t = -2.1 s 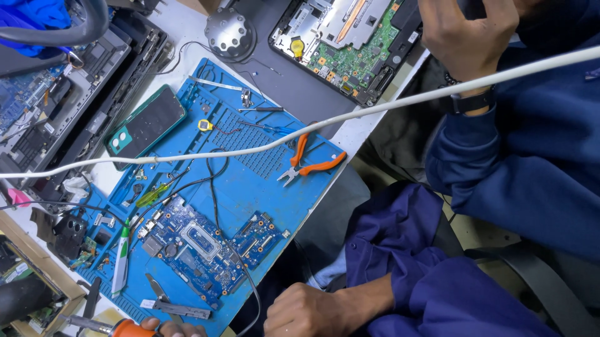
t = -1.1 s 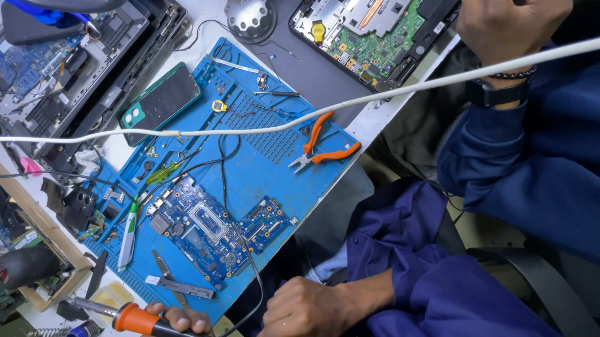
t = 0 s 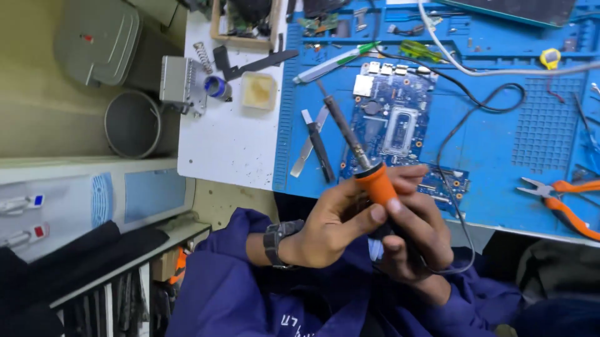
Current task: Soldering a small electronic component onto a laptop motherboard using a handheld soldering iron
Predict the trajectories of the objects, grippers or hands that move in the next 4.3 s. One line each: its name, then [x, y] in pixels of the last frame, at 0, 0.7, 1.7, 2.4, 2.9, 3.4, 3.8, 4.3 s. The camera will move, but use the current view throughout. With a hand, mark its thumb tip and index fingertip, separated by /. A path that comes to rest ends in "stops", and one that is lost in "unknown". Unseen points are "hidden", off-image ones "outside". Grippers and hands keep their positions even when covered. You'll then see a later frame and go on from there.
orange-handled soldering iron: [374, 182] [458, 171] [493, 192] [454, 193] [483, 183] [439, 174] [433, 178] [441, 190]
long black laptop speaker module: [320, 150] [320, 150] [341, 172] [344, 177] [333, 198] stops
left hand: [382, 211]/[408, 186] [301, 162]/[311, 163] [338, 174]/[344, 162] [344, 173]/[345, 163] [345, 201]/[347, 194] [337, 194]/[345, 197] [338, 197]/[342, 200] [343, 195]/[345, 191]
right hand: [394, 243]/[395, 203] [508, 200]/[500, 173] [527, 204]/[516, 180] [485, 194]/[463, 183] [525, 198]/[496, 172] [473, 157]/[450, 160] [470, 161]/[444, 165] [471, 177]/[454, 176]

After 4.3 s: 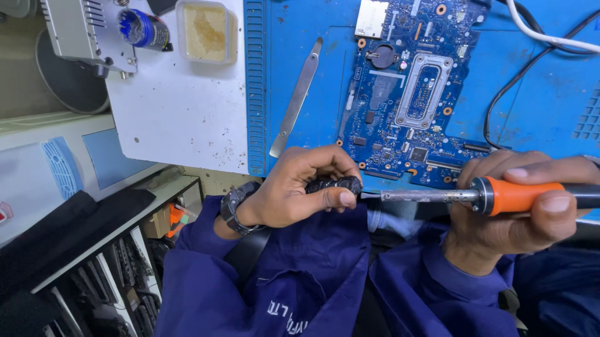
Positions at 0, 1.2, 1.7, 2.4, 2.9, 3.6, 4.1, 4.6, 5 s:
orange-handled soldering iron: [493, 196] [492, 190] [490, 191] [488, 191] [502, 192] [486, 185] [484, 184] [491, 186] [490, 186]
right hand: [553, 191]/[516, 175] [570, 188]/[519, 174] [562, 185]/[515, 174] [557, 185]/[511, 177] [574, 193]/[525, 176] [550, 177]/[510, 166] [549, 176]/[509, 165] [557, 180]/[514, 167] [559, 178]/[513, 168]

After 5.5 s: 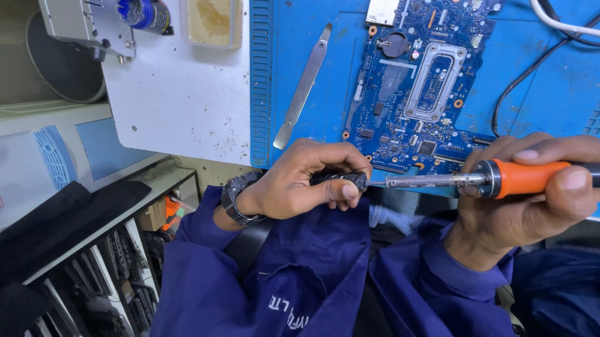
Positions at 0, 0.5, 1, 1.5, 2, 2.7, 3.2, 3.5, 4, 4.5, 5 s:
orange-handled soldering iron: [500, 179] [512, 179] [524, 178] [516, 182] [505, 182] [497, 190] [493, 189] stops
long black laptop speaker module: [339, 178] [341, 178] [341, 190] [343, 186] [342, 189] stops
left hand: [360, 189]/[367, 185] [362, 190]/[367, 185] [360, 197]/[368, 182] [362, 195]/[369, 182] [362, 197]/[372, 187] [363, 202]/[370, 199] [362, 205]/[369, 202] stops
right hand: [572, 171]/[526, 161] [586, 174]/[533, 160] outside/[546, 159] [592, 174]/[537, 160] [574, 168]/[529, 157] [559, 179]/[527, 168] [554, 175]/[521, 167] [551, 173]/[518, 164] [553, 173]/[522, 164] [561, 173]/[523, 165] [555, 171]/[521, 164]

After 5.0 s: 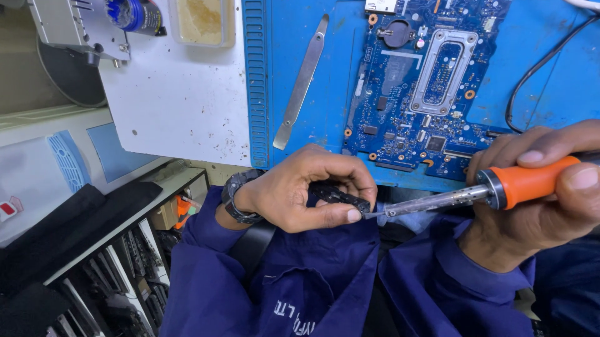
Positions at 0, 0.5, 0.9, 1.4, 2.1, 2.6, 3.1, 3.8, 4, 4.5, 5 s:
orange-handled soldering iron: [504, 188] [505, 186] [505, 189] [504, 191] [502, 190] [508, 189] [548, 179] [570, 150] [577, 147] [581, 140] [583, 143]
long black laptop speaker module: [340, 197] [339, 197] [339, 198] [337, 199] [336, 201] [336, 201] [333, 201] [324, 190] [320, 180] [322, 171] [311, 144]
left hand: [361, 215]/[369, 209] [362, 215]/[368, 209] [361, 215]/[368, 212] [361, 217]/[368, 211] [359, 218]/[367, 211] [359, 219]/[365, 213] [356, 213]/[366, 198] [336, 179]/[336, 136] [316, 161]/[333, 122] [314, 155]/[314, 131] [287, 147]/[258, 120]
right hand: [574, 169]/[537, 162] [573, 167]/[533, 159] [577, 173]/[537, 163] [575, 174]/[536, 164] [572, 171]/[533, 162] [579, 174]/[541, 164] outside/[567, 155] outside/[598, 136] outside/[591, 131] outside/[587, 128] outside

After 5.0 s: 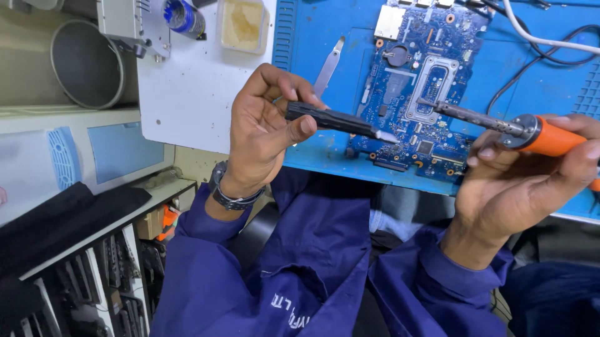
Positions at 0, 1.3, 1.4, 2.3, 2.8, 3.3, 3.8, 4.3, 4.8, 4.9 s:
orange-handled soldering iron: [536, 135] [540, 142] [541, 142] [532, 143] [512, 143] [513, 141] [515, 140] [523, 140] stops
long black laptop speaker module: [333, 120] [319, 126] [319, 120] [336, 115] [353, 119] [353, 119] [352, 116] [334, 114] [339, 105] [342, 103]
left hand: [314, 120]/[290, 99] [334, 129]/[327, 119] [328, 123]/[321, 103] [324, 120]/[350, 110] [349, 135]/[354, 118] [349, 138]/[359, 106] [345, 130]/[358, 102] [333, 128]/[340, 106] [341, 130]/[348, 84] [349, 141]/[345, 79]
right hand: [592, 154]/[549, 128] outside/[555, 133] outside/[557, 133] [593, 159]/[549, 137] [571, 152]/[536, 134] [560, 152]/[532, 130] [564, 154]/[535, 131] [566, 154]/[534, 127] [568, 149]/[538, 134] [569, 151]/[535, 134]

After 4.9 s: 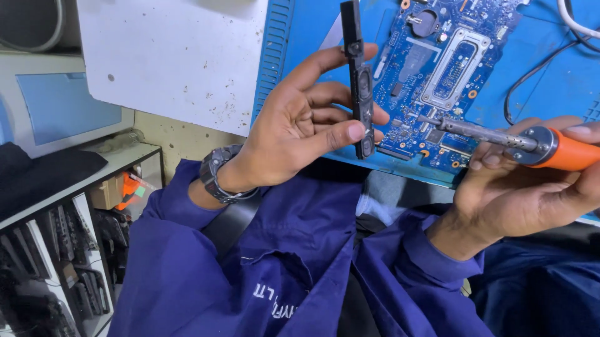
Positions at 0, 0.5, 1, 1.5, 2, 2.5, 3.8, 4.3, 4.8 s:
orange-handled soldering iron: [549, 147] [539, 155] [524, 158] [552, 139] [542, 142] [515, 153] [492, 168] stops
long black laptop speaker module: [360, 81] [344, 71] [351, 68] [349, 68] [346, 71] [354, 74] [359, 88] stops
left hand: [365, 130]/[366, 50] [359, 130]/[364, 65] [361, 122]/[369, 62] [361, 140]/[369, 75] [360, 138]/[364, 98] [367, 144]/[372, 103] [370, 156]/[383, 115] [367, 158]/[383, 116] [365, 160]/[381, 117]
right hand: outside/[565, 137] [583, 165]/[551, 139] [580, 166]/[545, 144] [593, 166]/[558, 120] [587, 172]/[554, 129] [572, 169]/[537, 142] [545, 177]/[515, 151] stops

